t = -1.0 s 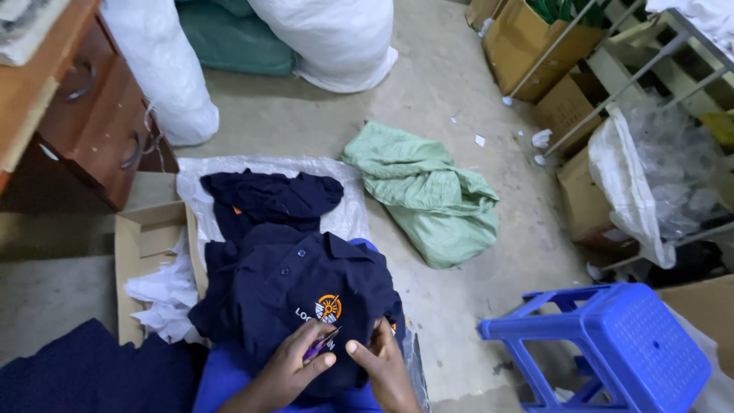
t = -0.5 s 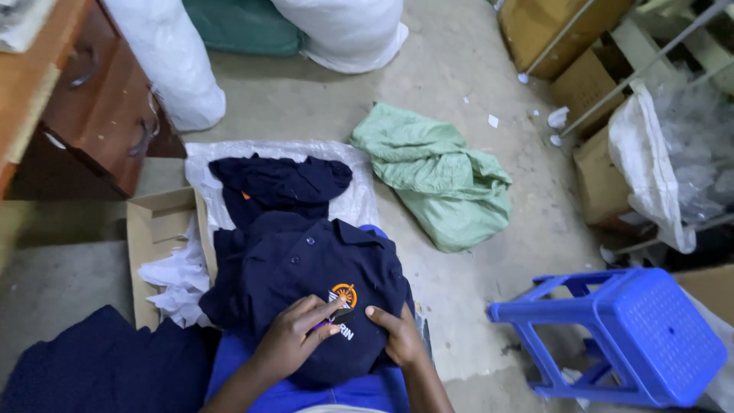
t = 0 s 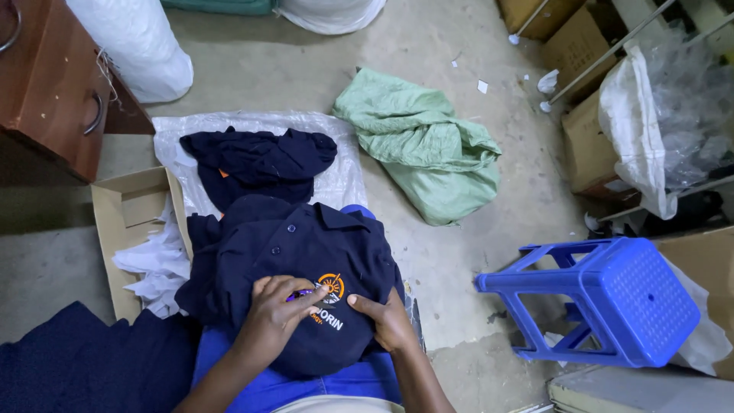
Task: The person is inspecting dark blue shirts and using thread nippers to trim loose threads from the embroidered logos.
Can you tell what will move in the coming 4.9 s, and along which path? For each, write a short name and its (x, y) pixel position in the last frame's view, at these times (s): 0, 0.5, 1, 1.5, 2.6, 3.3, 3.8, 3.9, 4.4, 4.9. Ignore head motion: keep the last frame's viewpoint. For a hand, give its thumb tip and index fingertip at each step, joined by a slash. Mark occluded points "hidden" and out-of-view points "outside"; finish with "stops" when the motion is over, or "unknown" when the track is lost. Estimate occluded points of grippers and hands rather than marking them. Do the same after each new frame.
purple thread nippers: (307, 295) (316, 298) (320, 300) (317, 299) (318, 299) (319, 301) (319, 304) (322, 306) (327, 307) (319, 293)
left hand: (312, 311)/(327, 289) (319, 310)/(331, 291) (319, 306)/(326, 289) (318, 305)/(323, 287) (316, 306)/(324, 287) (318, 308)/(325, 291) (319, 310)/(323, 288) (321, 311)/(324, 290) (323, 314)/(331, 300) (318, 296)/(319, 279)
right hand: (347, 298)/(353, 269) (346, 299)/(355, 266) (347, 301)/(353, 269) (351, 301)/(355, 275) (348, 303)/(355, 272) (352, 300)/(355, 276) (351, 307)/(357, 278) (350, 307)/(360, 276) (352, 307)/(357, 280) (352, 312)/(346, 297)

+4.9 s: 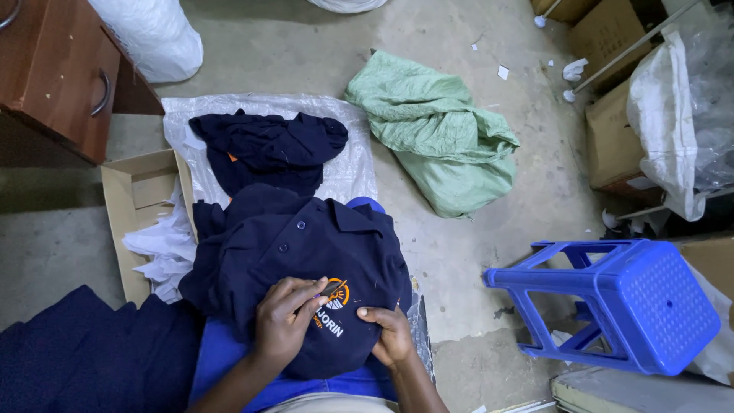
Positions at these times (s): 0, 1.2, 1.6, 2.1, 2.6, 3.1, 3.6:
purple thread nippers: (323, 294) (323, 314) (326, 305) stops
left hand: (323, 297)/(324, 280) (335, 313)/(335, 294) (333, 309)/(334, 291) stops

